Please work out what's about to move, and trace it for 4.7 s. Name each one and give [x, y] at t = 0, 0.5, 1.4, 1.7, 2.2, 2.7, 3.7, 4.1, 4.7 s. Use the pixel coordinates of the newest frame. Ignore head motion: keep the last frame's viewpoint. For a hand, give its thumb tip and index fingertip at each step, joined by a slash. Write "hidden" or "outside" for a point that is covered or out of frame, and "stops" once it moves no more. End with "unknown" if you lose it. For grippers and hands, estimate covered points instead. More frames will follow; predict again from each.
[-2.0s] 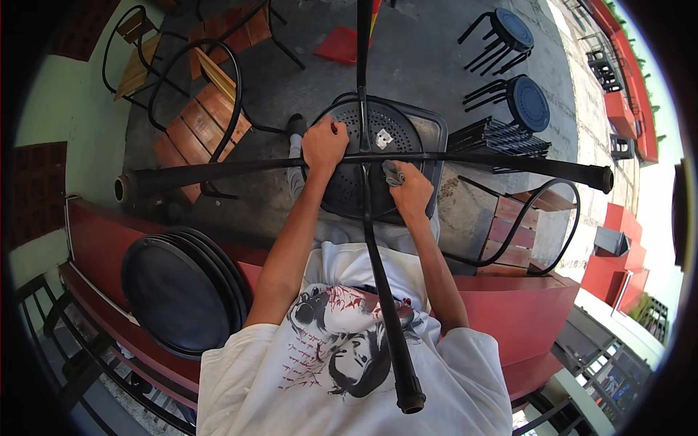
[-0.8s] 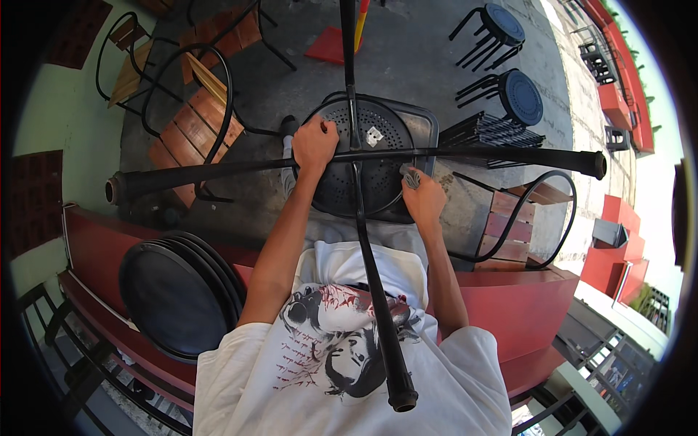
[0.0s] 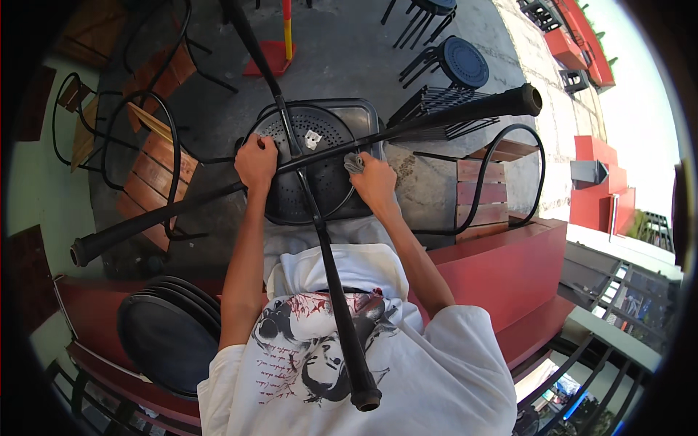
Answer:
folded grey scouring cloth: [353, 163] [352, 163] [364, 166] [354, 192] [358, 181] [333, 173] [354, 162] [352, 166] [347, 185]
right hand: [353, 166]/[359, 159] [347, 167]/[358, 161] [360, 170]/[367, 161] [351, 194]/[356, 186] [357, 187]/[360, 179] [346, 179]/[330, 164] [359, 169]/[355, 153] [357, 173]/[352, 155] [357, 195]/[349, 176]

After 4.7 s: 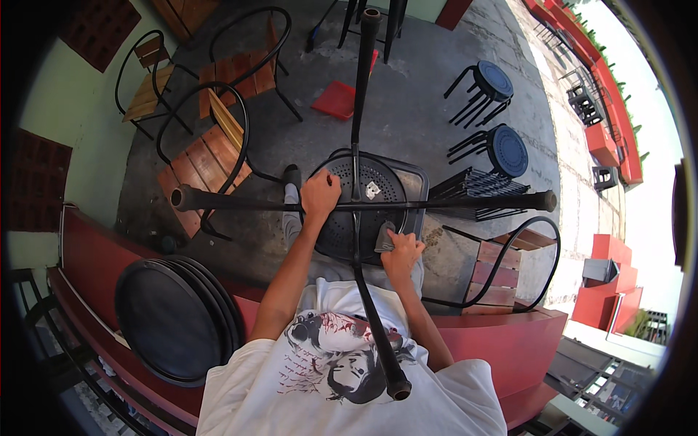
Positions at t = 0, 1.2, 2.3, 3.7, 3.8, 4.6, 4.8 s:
black metal stool with perforated round seat: [357, 206] [356, 206] [355, 221] [373, 197] [374, 196] [378, 209] [375, 208]
folded grey scouring cloth: [385, 238] [371, 225] [381, 280] [461, 219] [465, 211] [396, 226] [401, 221]
left hand: [332, 174]/[327, 178] [287, 226]/[282, 214] [285, 211]/[294, 219] [330, 262]/[340, 255] [339, 264]/[349, 257] [357, 184]/[357, 185] [354, 185]/[354, 187]
right hand: [390, 248]/[389, 231] [377, 235]/[372, 215] [375, 289]/[366, 273] [463, 226]/[463, 221] [467, 215]/[466, 209] [386, 224]/[388, 219] [396, 221]/[401, 218]

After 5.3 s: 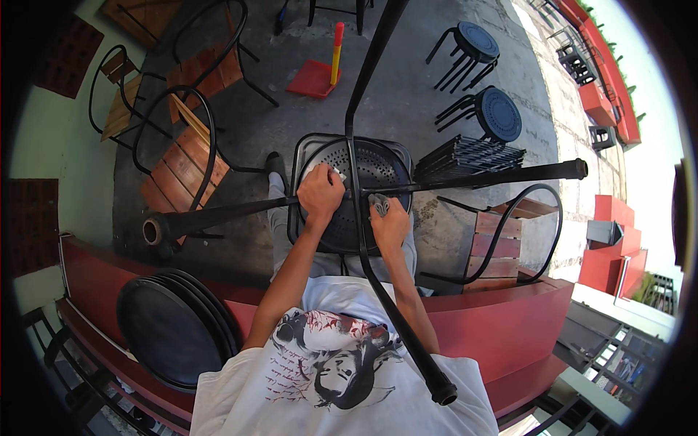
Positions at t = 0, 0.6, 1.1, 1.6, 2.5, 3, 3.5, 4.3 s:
folded grey scouring cloth: [378, 204] [398, 203] [397, 213] [389, 237] [373, 238] [370, 230] [370, 241] [374, 241]
right hand: [372, 206]/[380, 203] [399, 204]/[405, 201] [403, 216]/[404, 203] [392, 242]/[396, 234] [375, 241]/[372, 229] [373, 235]/[371, 224] [373, 247]/[377, 242] [375, 246]/[381, 241]

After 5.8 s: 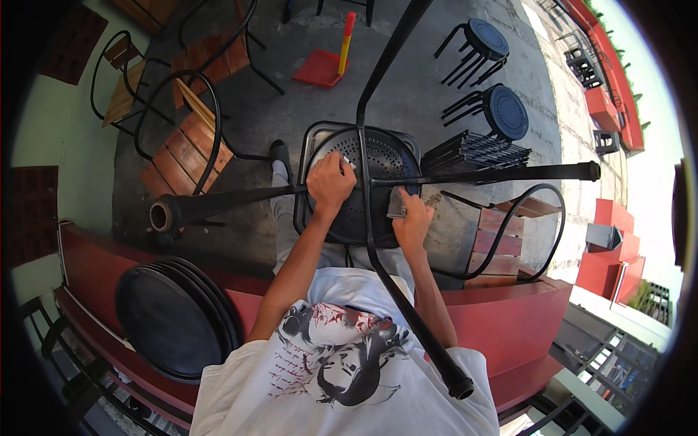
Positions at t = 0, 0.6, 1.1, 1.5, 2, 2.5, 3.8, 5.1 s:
folded grey scouring cloth: [396, 204] [391, 223] [397, 213] [384, 205] [414, 239] [465, 193] [368, 194] [386, 194]
left hand: [340, 161]/[339, 161] [336, 162]/[335, 162] [269, 206]/[271, 198] [280, 189]/[280, 159] [270, 186]/[284, 191] [334, 271]/[325, 274] [335, 162]/[334, 160] [334, 166]/[332, 166]
right hand: [396, 214]/[394, 192] [395, 235]/[391, 213] [401, 222]/[398, 203] [393, 213]/[384, 191] [412, 237]/[412, 227] [469, 193]/[467, 186] [366, 192]/[370, 184] [387, 192]/[391, 183]

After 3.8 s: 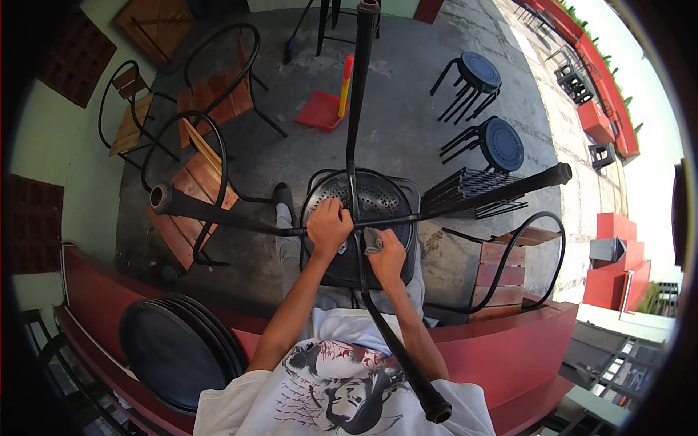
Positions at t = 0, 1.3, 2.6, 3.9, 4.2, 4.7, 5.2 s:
folded grey scouring cloth: [372, 240] [390, 239] [401, 253] [373, 245] [378, 277] [373, 277] [401, 252]
right hand: [370, 238]/[374, 230] [390, 237]/[394, 228] [401, 248]/[406, 249] [368, 243]/[371, 236] [372, 281]/[373, 273] [372, 283]/[373, 274] [402, 255]/[406, 249]

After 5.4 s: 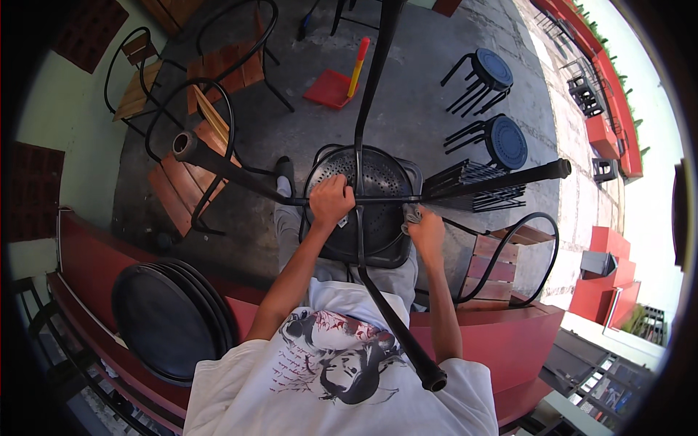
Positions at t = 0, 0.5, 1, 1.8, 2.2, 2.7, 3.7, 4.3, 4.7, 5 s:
folded grey scouring cloth: [411, 217] [403, 228] [391, 230] [379, 225] [365, 219] [409, 248] [463, 175] [372, 215] [386, 212] [410, 210]
left hand: [344, 187]/[342, 186] [345, 186]/[343, 186] [347, 186]/[344, 186] [333, 196]/[333, 192] [283, 192]/[278, 185] [295, 218]/[297, 217] [364, 281]/[380, 268] [345, 192]/[347, 184] stops
right hand: [410, 221]/[411, 214] [401, 230]/[407, 223] [386, 230]/[392, 220] [382, 223]/[387, 216] [372, 215]/[375, 206] [407, 238]/[409, 235] [468, 169]/[469, 165] [371, 217]/[375, 205] [383, 214]/[389, 203] [407, 203]/[415, 201]

